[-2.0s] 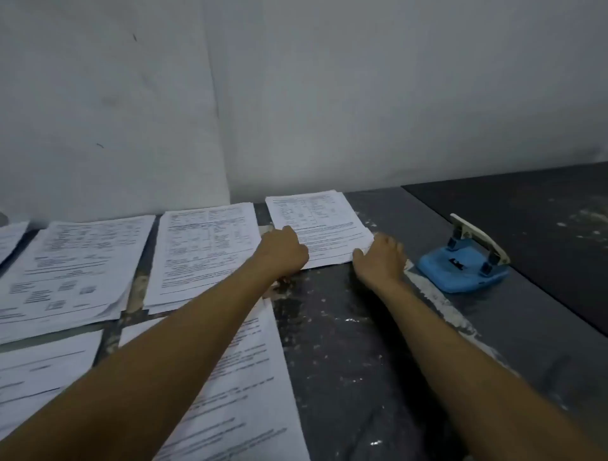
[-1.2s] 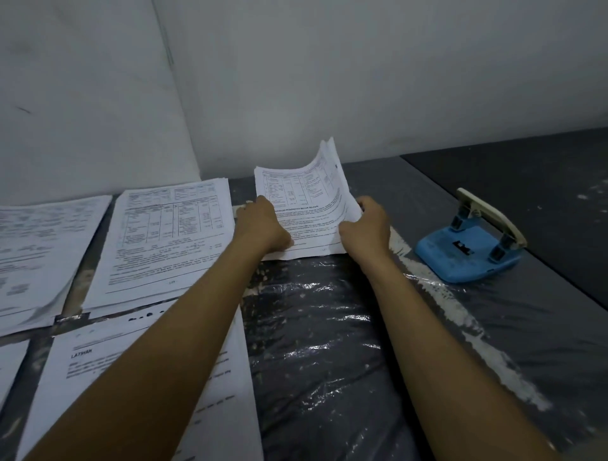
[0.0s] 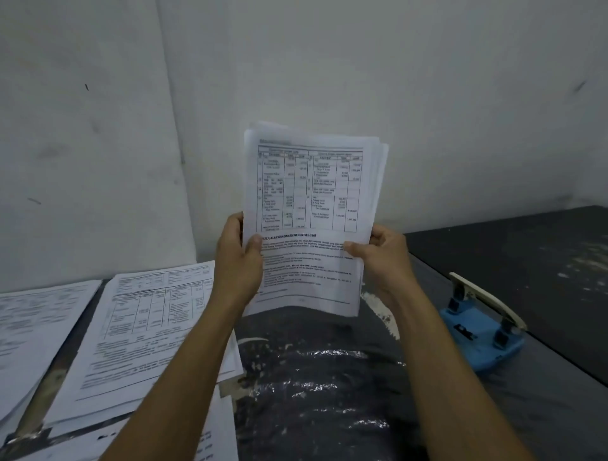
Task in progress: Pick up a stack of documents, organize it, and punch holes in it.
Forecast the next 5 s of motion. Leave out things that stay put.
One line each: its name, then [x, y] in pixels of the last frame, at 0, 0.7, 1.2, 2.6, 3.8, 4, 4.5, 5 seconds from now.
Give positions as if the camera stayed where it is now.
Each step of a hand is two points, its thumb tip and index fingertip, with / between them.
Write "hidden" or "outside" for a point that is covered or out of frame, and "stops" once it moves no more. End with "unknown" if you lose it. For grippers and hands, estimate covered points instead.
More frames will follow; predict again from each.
stack of printed documents with a table: [310, 221] [309, 237] [303, 238] [308, 233] [311, 229] [315, 239] [345, 260] [371, 319]
left hand: [255, 230]/[254, 217] [273, 217]/[258, 203] [275, 220]/[263, 207] [277, 214]/[267, 201] [270, 198]/[266, 190] [274, 207]/[276, 205] [301, 239]/[304, 239] [323, 298]/[318, 291]
right hand: [344, 246]/[347, 224] [356, 236]/[355, 217] [360, 227]/[357, 215] [352, 236]/[345, 225] [367, 211]/[363, 208] [377, 209]/[371, 211] [409, 228]/[404, 231] [471, 268]/[473, 262]

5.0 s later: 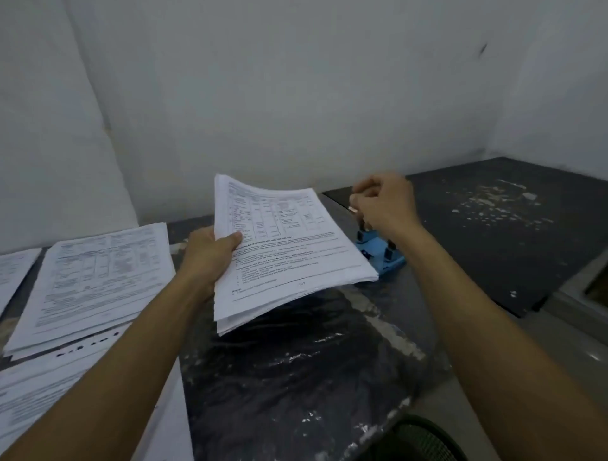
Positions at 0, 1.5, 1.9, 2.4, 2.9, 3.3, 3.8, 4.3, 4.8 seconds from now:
stack of printed documents with a table: [282, 245] [346, 273] [345, 273] [340, 274] [330, 273] [346, 272] [320, 267] [249, 248] [217, 235]
blue hole punch with cream lever: [380, 249] [377, 245] [376, 246] [371, 247] [386, 248] [377, 246] [376, 250] [366, 251] [366, 251]
left hand: [241, 232]/[240, 229] [303, 269]/[313, 258] [303, 268]/[311, 257] [303, 271]/[313, 262] [302, 270]/[310, 256] [303, 268]/[312, 259] [283, 258]/[288, 245] [206, 239]/[203, 230] [180, 247]/[163, 218]
right hand: [352, 198]/[354, 193] [356, 213]/[348, 220] [351, 219]/[346, 225] [342, 222]/[342, 236] [337, 240]/[342, 230] [333, 217]/[338, 214] [330, 209]/[333, 207] [287, 227]/[298, 218] [260, 236]/[258, 237]

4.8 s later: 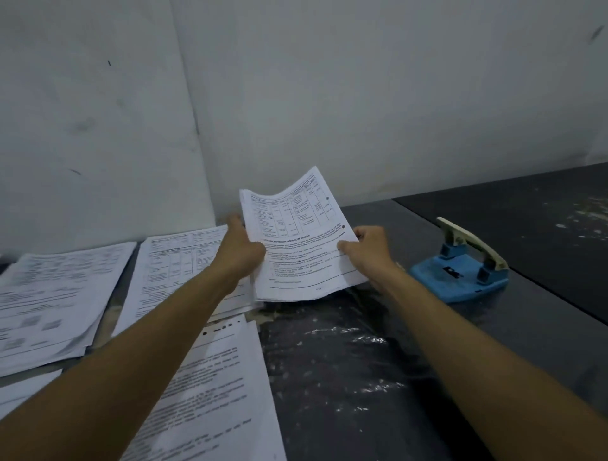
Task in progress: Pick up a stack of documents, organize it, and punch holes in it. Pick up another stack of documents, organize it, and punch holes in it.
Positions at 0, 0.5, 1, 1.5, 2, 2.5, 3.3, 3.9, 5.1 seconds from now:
stack of printed documents with a table: [299, 240] [298, 244] [290, 245] [294, 267] stops
stack of text documents headed LATIHAN: [195, 409] [195, 409] [195, 409] [195, 409] [217, 414] [223, 396] [195, 244] [187, 222] [186, 270]
left hand: [263, 250]/[247, 220] [268, 257]/[266, 239] [266, 250]/[260, 238] [211, 289]/[205, 280] [129, 444]/[118, 426] [123, 455]/[114, 421] [27, 311]/outside outside [4, 246]/outside
right hand: [341, 244]/[339, 244] [340, 241]/[343, 241] [320, 245]/[321, 239] [257, 288]/[265, 278] [225, 408]/[234, 399] [215, 437]/[241, 385] [229, 298]/[242, 255] [217, 269]/[222, 242] [213, 233]/[309, 79]

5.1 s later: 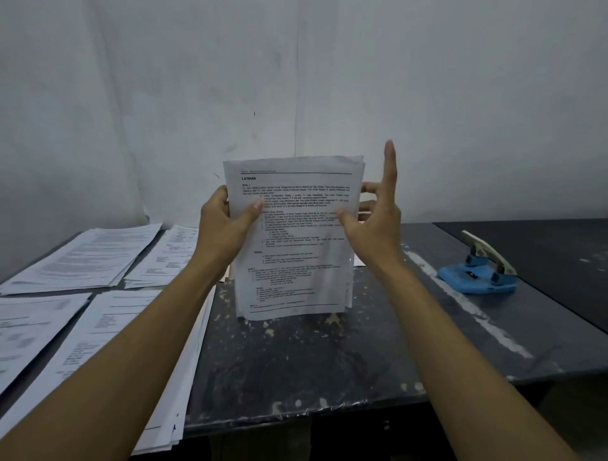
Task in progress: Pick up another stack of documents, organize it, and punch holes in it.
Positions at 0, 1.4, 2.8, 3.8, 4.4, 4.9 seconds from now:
stack of text documents headed LATIHAN: [295, 238] [297, 239] [315, 226] [324, 239] [362, 223] [409, 251]
left hand: [260, 199]/[252, 190] [275, 219]/[267, 210] [292, 217]/[287, 211] [311, 239]/[302, 228] [345, 220]/[336, 219] [397, 243]/[386, 238]
right hand: [338, 206]/[393, 147] [343, 233]/[337, 226] [355, 235]/[349, 231] [366, 250]/[355, 243] [406, 218]/[399, 220] [476, 214]/[471, 223]

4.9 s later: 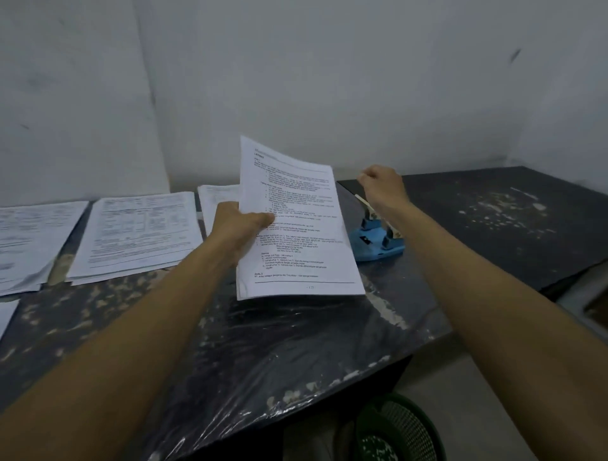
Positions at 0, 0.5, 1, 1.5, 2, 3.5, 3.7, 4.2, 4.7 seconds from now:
stack of text documents headed LATIHAN: [295, 223] [321, 248] [336, 247] [349, 253] [350, 254] [345, 252] [333, 251] [268, 215] [207, 211]
left hand: [277, 217]/[267, 210] [307, 241]/[297, 234] [324, 242]/[311, 236] [332, 246]/[321, 241] [333, 247]/[325, 241] [328, 245]/[322, 238] [316, 242]/[311, 234] [242, 207]/[231, 200] [153, 230]/[148, 224]
right hand: [365, 177]/[361, 187] [360, 196]/[355, 204] [368, 195]/[355, 200] unknown

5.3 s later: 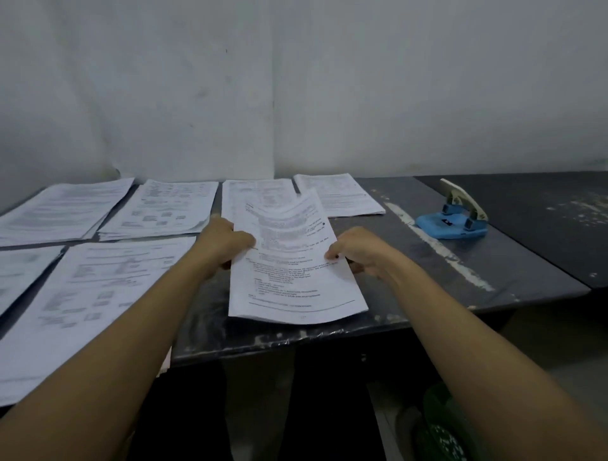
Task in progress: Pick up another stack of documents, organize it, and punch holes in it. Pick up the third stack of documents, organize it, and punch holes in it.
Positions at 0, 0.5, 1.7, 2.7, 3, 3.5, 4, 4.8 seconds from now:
stack of text documents headed LATIHAN: [290, 259] [281, 284] stops
stack of printed documents with a table: [257, 195] [257, 195] [262, 203] [263, 207] [263, 207] [264, 206] [264, 204] [265, 201]
left hand: [253, 241]/[244, 234] [250, 275]/[232, 249] [249, 217]/[236, 211] [259, 206]/[233, 190] [256, 204]/[235, 193] [257, 207]/[231, 195] [257, 207]/[231, 191] [243, 201]/[232, 196]
right hand: [326, 258]/[330, 259] [323, 277]/[321, 261] [290, 215]/[294, 213] [286, 220]/[292, 209] stops

